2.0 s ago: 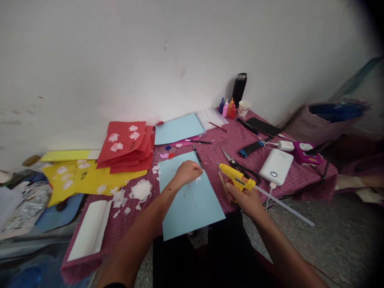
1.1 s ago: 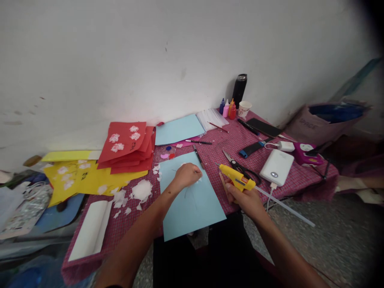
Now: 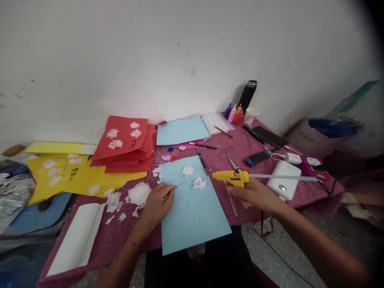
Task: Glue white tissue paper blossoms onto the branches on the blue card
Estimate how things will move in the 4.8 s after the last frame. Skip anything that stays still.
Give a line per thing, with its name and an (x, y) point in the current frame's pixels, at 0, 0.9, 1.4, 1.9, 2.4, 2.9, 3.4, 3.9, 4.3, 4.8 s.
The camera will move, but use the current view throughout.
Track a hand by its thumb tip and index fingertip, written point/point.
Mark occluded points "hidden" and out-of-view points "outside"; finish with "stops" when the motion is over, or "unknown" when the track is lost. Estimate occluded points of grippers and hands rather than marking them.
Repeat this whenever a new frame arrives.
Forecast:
yellow hot glue gun: (233, 178) (217, 170) (218, 171) (221, 168) (234, 175) (238, 184) (245, 188) (253, 187) stops
small white tissue petal: hidden hidden hidden hidden (159, 183) (159, 183) (162, 176) (203, 178) stops
left hand: (172, 191)/(177, 188) (176, 195)/(179, 192) (176, 195)/(179, 192) (176, 195)/(179, 192) (176, 205)/(181, 201) (157, 177)/(159, 177) (161, 174)/(162, 178) (203, 175)/(203, 178) (204, 176)/(203, 179) (203, 178)/(202, 181)
right hand: (229, 190)/(228, 191) (220, 179)/(221, 181) (223, 178)/(222, 180) (224, 177)/(224, 178) (228, 185)/(229, 188) (228, 191)/(229, 196) (232, 193)/(232, 199) (240, 193)/(238, 192) stops

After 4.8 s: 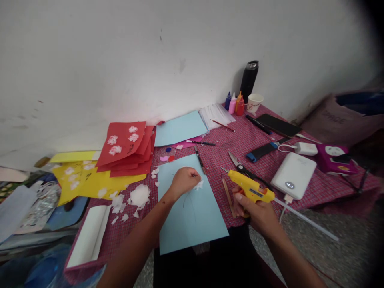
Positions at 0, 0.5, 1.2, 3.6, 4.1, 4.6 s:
yellow hot glue gun: (252, 188) (252, 188) (252, 187) (242, 187) (245, 188) hidden
left hand: (199, 178)/(200, 181) (194, 174)/(198, 173) (193, 178)/(202, 175) (152, 187)/(157, 184) (155, 185)/(159, 187) (158, 185)/(159, 189)
right hand: (237, 195)/(235, 191) (237, 194)/(235, 192) (237, 194)/(235, 192) (228, 194)/(231, 194) (229, 193)/(230, 193) unknown

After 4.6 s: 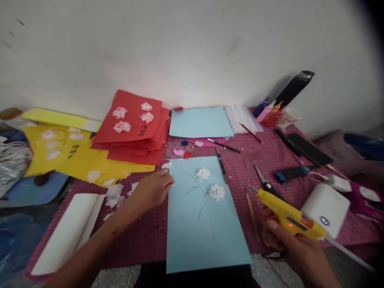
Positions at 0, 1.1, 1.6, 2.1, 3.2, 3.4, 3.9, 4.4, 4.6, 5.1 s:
yellow hot glue gun: hidden (246, 204) (246, 207) (250, 207) (242, 196) stops
small white tissue petal: (172, 183) (207, 202) stops
left hand: (173, 185)/(172, 189) (204, 205)/(203, 209) (204, 205)/(203, 209) (204, 206)/(203, 210) (204, 202)/(206, 204) stops

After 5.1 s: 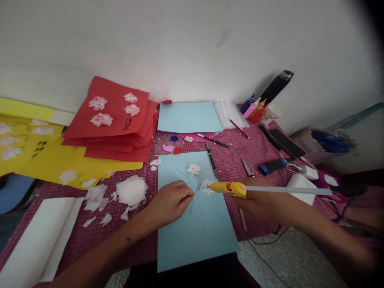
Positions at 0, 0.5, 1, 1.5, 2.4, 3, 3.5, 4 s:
yellow hot glue gun: (229, 187) (230, 190) (231, 190) (232, 190) (232, 191) (233, 191) (248, 191) hidden
small white tissue petal: (194, 197) (194, 194) (208, 183) (209, 183) stops
left hand: (191, 197)/(193, 200) (192, 196)/(195, 198) (206, 183)/(209, 185) (208, 183)/(210, 186) (206, 184)/(209, 186) (206, 186)/(209, 189) (207, 186)/(209, 189) (202, 186)/(209, 184)

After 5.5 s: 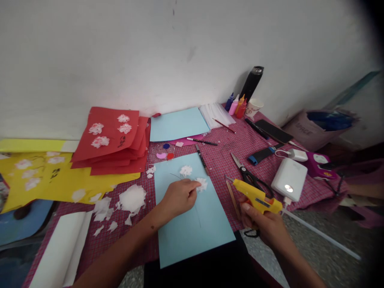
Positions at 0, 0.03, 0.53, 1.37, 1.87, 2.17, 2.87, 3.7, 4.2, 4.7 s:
left hand: (194, 190)/(202, 186) (194, 190)/(202, 186) (188, 187)/(195, 181) (188, 190)/(194, 183) (153, 179)/(158, 181) (145, 183)/(146, 189) (130, 169)/(137, 174) (130, 167)/(128, 163) (146, 178)/(147, 177) (146, 179)/(148, 181)

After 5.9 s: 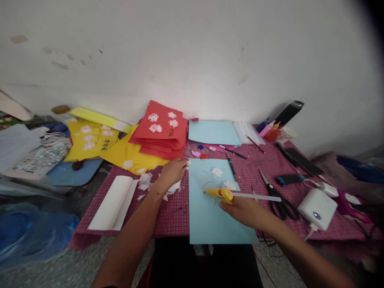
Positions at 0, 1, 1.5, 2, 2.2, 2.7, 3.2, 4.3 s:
yellow hot glue gun: (220, 194) (216, 191) (270, 199) (284, 204) stops
small white tissue petal: hidden hidden (187, 167) (188, 165) (188, 166) (188, 165) (189, 163) (204, 189)
left hand: (186, 168)/(187, 168) (181, 167)/(185, 167) (186, 169)/(187, 167) (186, 167)/(185, 169) (185, 167)/(183, 169) (186, 166)/(183, 170) (187, 167)/(185, 168) (202, 191)/(202, 194)
right hand: (223, 202)/(218, 200) (223, 199)/(221, 201) (262, 205)/(258, 212) (273, 207)/(267, 209) (274, 207)/(268, 209) stops

